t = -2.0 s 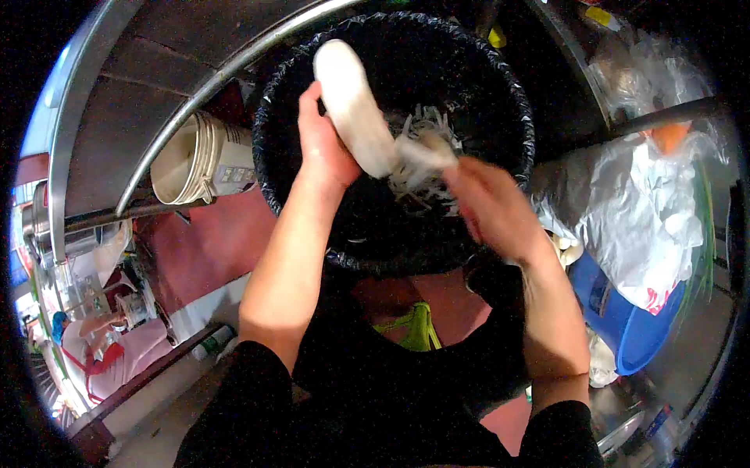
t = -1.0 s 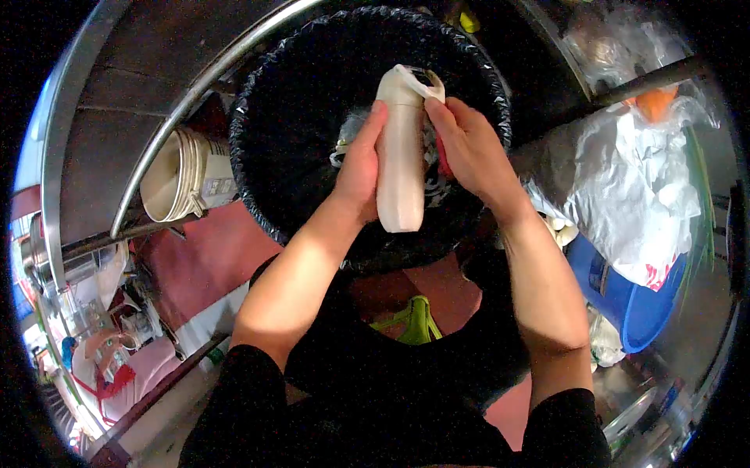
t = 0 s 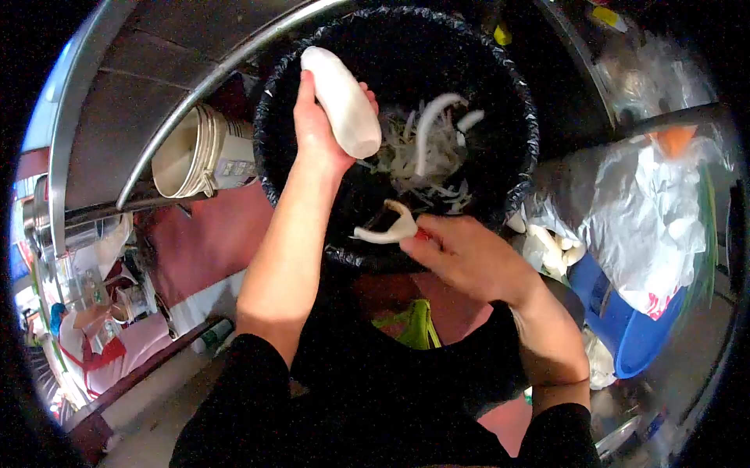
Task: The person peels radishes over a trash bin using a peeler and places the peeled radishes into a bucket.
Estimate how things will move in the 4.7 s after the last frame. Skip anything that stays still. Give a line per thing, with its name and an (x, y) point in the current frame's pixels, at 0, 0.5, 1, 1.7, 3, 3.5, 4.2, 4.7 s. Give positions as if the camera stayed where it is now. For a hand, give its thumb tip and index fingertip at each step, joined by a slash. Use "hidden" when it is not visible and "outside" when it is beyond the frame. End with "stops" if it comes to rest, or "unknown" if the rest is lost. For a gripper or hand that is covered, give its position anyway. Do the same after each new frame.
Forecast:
white radish: (342, 102) (418, 143) (406, 131) (351, 111) (373, 169) (350, 175) (348, 177) (336, 128)
white peeler with red handle: (410, 230) (461, 123) (447, 115) (429, 168) (458, 151) (452, 147) (457, 153) (466, 167)
left hand: (305, 74)/(350, 77) (401, 91)/(436, 105) (383, 79)/(425, 89) (331, 71)/(349, 87) (403, 176)/(403, 130) (360, 206)/(370, 139) (346, 183)/(369, 134) (347, 155)/(330, 90)
right hand: (412, 235)/(420, 234) (456, 129)/(450, 142) (446, 116)/(438, 129) (425, 171)/(419, 179) (470, 156)/(470, 141) (461, 145)/(458, 135) (457, 158)/(449, 144) (476, 183)/(472, 172)

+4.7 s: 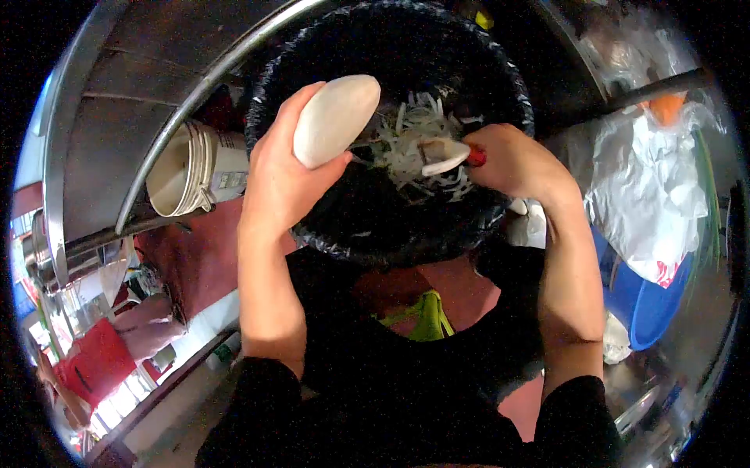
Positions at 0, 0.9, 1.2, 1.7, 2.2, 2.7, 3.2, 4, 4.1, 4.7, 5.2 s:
white radish: (330, 126) (457, 140) (639, 251) (643, 328) hidden hidden hidden hidden hidden hidden hidden
white radish: hidden (516, 204) (516, 204) (516, 204) (516, 204) hidden hidden (444, 100) (429, 98) (402, 105) (398, 112)
white peeler with red handle: (464, 153) (502, 141) (655, 278) (657, 332) (624, 314) hidden hidden (548, 73) (496, 81) (426, 112) (439, 76)
left hand: (345, 152)/(321, 89) (449, 110)/(462, 106) (481, 104)/(487, 99) (486, 125)/(481, 115) (497, 127)/(499, 118) (455, 109)/(455, 102) (415, 87)/(431, 83) (416, 84)/(456, 96) (392, 75)/(440, 86) (353, 81)/(396, 81) (354, 84)/(391, 84)
right hand: (476, 168)/(470, 157) (458, 174)/(456, 141) (636, 297)/(634, 255) (643, 334)/(644, 336) (613, 313)/(608, 318) (499, 200)/(505, 198) (508, 192)/(520, 179) (543, 70)/(522, 83) (504, 83)/(496, 107) (420, 117)/(432, 126) (437, 80)/(441, 95)

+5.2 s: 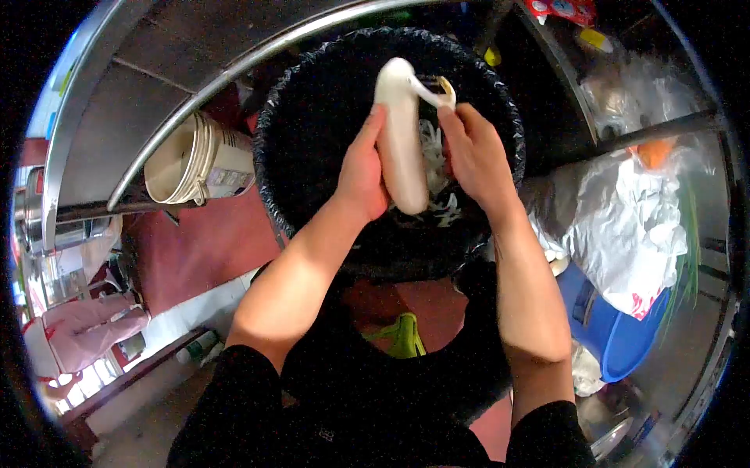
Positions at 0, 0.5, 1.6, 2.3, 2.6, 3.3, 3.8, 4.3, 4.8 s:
white radish: (400, 136) (326, 115) (411, 146) (409, 148) (346, 113) (364, 121) (418, 161) (362, 124) (352, 126)
white peeler with red handle: (446, 108) (387, 211) (453, 109) (456, 110) (409, 199) (420, 177) (461, 118) (445, 146) (414, 187)
left hand: (369, 104)/(402, 109) (279, 100)/(316, 92) (384, 111)/(420, 118) (390, 111)/(425, 120) (312, 91)/(350, 99) (329, 97)/(367, 103) (401, 119)/(439, 133) (323, 95)/(371, 98) (314, 94)/(363, 102)
right hand: (444, 112)/(445, 126) (383, 220)/(392, 214) (449, 115)/(442, 131) (450, 115)/(445, 132) (406, 209)/(412, 204) (422, 178)/(423, 185) (457, 118)/(455, 134) (437, 162)/(436, 180) (411, 191)/(414, 194)

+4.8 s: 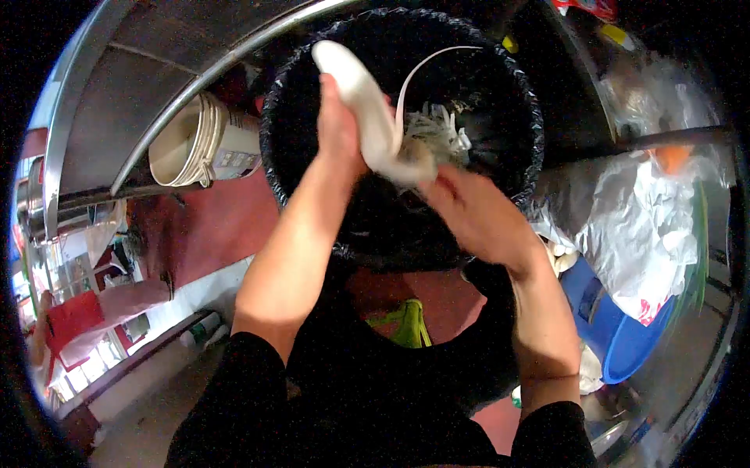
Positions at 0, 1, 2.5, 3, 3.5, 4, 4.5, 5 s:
white radish: (363, 108) (371, 102) (379, 90) (402, 112) (412, 120) (376, 106) (367, 109) (369, 112)
white peeler with red handle: (429, 175) (456, 145) (445, 171) (449, 144) (444, 117) (431, 130) (425, 152) (495, 123)
left hand: (324, 74)/(376, 83) (333, 70)/(389, 82) (349, 63)/(392, 69) (374, 77)/(413, 83) (388, 80)/(426, 88) (356, 67)/(387, 76) (342, 73)/(367, 79) (392, 109)/(390, 105)
right hand: (426, 180)/(429, 183) (451, 153)/(447, 175) (442, 176)/(444, 189) (445, 144)/(443, 155) (442, 121)/(439, 134) (427, 140)/(428, 144) (419, 163)/(422, 160) (492, 140)/(500, 130)

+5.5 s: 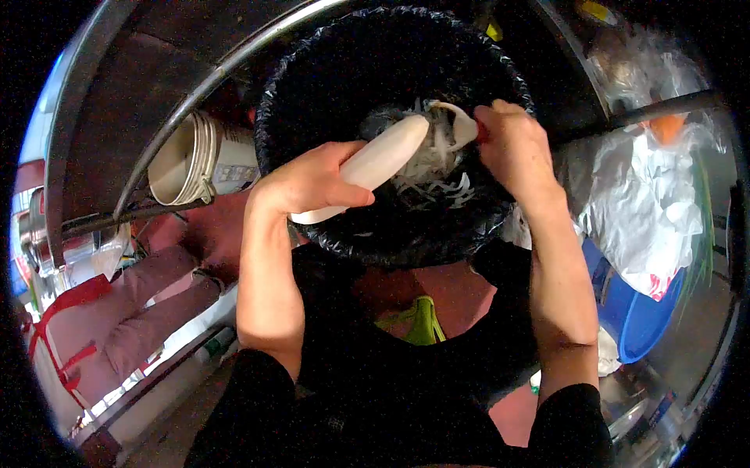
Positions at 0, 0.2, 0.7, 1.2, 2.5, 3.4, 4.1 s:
white radish: (366, 170) (363, 179) (358, 186) (374, 183) (633, 344) hidden hidden
white peeler with red handle: (471, 129) (444, 148) (471, 138) (453, 143) (645, 348) (613, 327) (706, 218)
left hand: (370, 201)/(377, 167) (364, 208)/(371, 171) (341, 203)/(348, 174) (347, 201)/(357, 164) (595, 299)/(614, 272) (556, 324)/(571, 313) (587, 317)/(585, 298)
right hand: (489, 134)/(479, 119) (458, 146)/(449, 134) (491, 146)/(482, 133) (462, 150)/(460, 142) (635, 347)/(639, 346) (603, 326)/(604, 324) (698, 328)/(696, 318)

